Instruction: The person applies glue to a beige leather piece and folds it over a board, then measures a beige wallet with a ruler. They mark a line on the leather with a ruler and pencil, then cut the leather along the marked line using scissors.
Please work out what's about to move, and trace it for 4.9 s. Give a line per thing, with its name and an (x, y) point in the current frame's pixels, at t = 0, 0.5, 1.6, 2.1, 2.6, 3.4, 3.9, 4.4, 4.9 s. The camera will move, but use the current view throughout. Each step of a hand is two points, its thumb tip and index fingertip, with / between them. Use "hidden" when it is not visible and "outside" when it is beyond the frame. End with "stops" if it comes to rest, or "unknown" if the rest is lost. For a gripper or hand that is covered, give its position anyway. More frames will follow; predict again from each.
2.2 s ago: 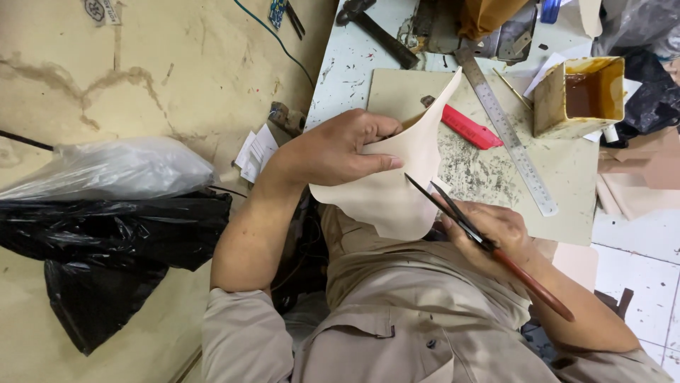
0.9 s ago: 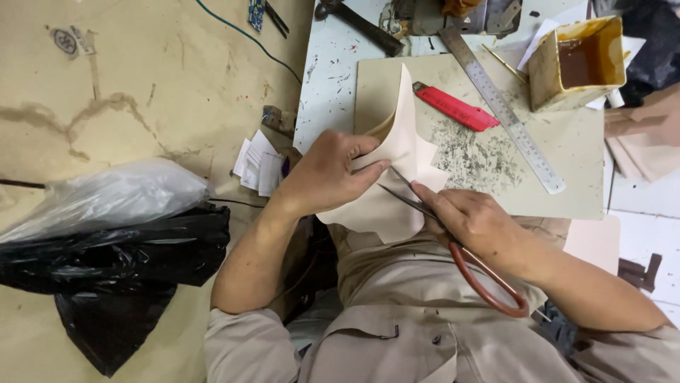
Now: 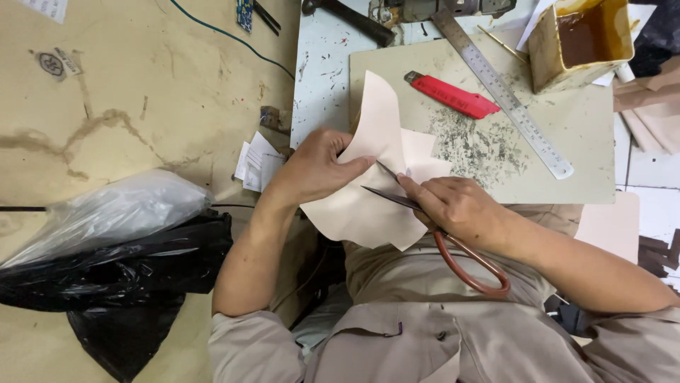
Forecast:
beige leather piece: (377, 176) (382, 169) (381, 168) (376, 169) (371, 170) (372, 165) (371, 169) (373, 162) (377, 166)
scissors with copper-red handles: (436, 223) (430, 211) (440, 190) (435, 206) (460, 200) (502, 271) (470, 232) (473, 227) (468, 249)
left hand: (367, 159)/(360, 172) (369, 159)/(347, 173) (360, 156)/(338, 172) (362, 155)/(339, 172) (357, 151)/(355, 165) (359, 146)/(362, 160) (360, 143)/(355, 161) (370, 143)/(362, 159) (366, 149)/(359, 166)
right hand: (416, 197)/(403, 180) (415, 190)/(400, 176) (399, 180)/(387, 166) (410, 192)/(400, 189) (430, 195)/(411, 160) (495, 285)/(491, 285) (515, 258)/(481, 230) (504, 256)/(464, 206) (471, 255)/(450, 228)

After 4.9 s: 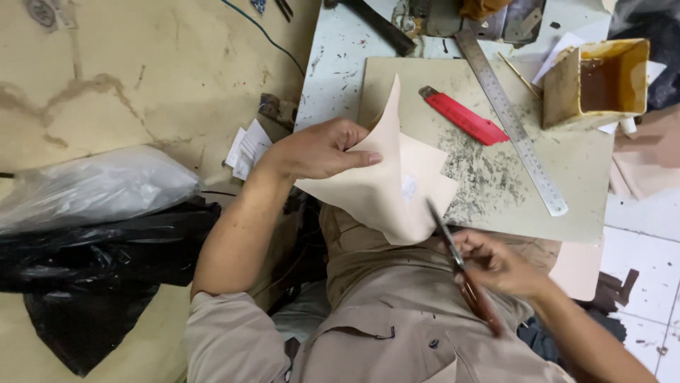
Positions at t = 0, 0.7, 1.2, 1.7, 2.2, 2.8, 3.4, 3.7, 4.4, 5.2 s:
beige leather piece: (390, 176) (393, 180) (394, 182) (395, 182) (397, 186) (404, 189) (403, 186) (404, 185) (410, 181) (397, 182)
scissors with copper-red handles: (460, 268) (476, 244) (472, 245) (470, 248) (467, 251) (458, 244) (463, 220) (441, 238) (451, 233) (474, 238)
left hand: (381, 157)/(371, 173) (388, 170)/(358, 180) (387, 173)/(355, 182) (391, 174)/(356, 183) (394, 176)/(359, 185) (389, 183)/(359, 188) (387, 179)/(361, 187) (390, 181)/(362, 188) (398, 166)/(368, 183) (389, 170)/(349, 176)
right hand: (462, 275)/(444, 246) (435, 231)/(436, 227) (437, 228)/(436, 225) (436, 227)/(432, 225) (433, 222)/(422, 202) (425, 217)/(418, 197) (426, 209)/(415, 200) (422, 214)/(412, 197) (426, 209)/(415, 194) (434, 221)/(433, 222)

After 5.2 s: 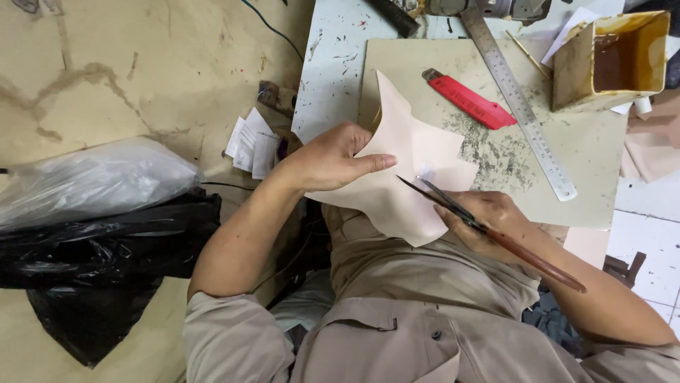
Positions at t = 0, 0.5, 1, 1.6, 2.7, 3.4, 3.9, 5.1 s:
beige leather piece: (402, 172) (402, 169) (405, 168) (411, 168) (413, 167) (412, 166) (412, 165) (397, 158)
scissors with copper-red handles: (481, 229) (475, 230) (474, 237) (464, 244) (461, 239) (460, 244) (451, 246) (467, 262)
left hand: (393, 160)/(352, 168) (395, 163)/(355, 172) (397, 165)/(359, 174) (401, 171)/(357, 178) (394, 169)/(358, 182) (392, 164)/(353, 175) (392, 164)/(350, 179) (385, 144)/(377, 159)
right hand: (440, 212)/(439, 213) (433, 210)/(432, 212) (433, 211)/(423, 201) (439, 220)/(424, 200) (429, 213)/(418, 198) (439, 224)/(425, 197) (426, 231)/(420, 197) (477, 288)/(461, 231)

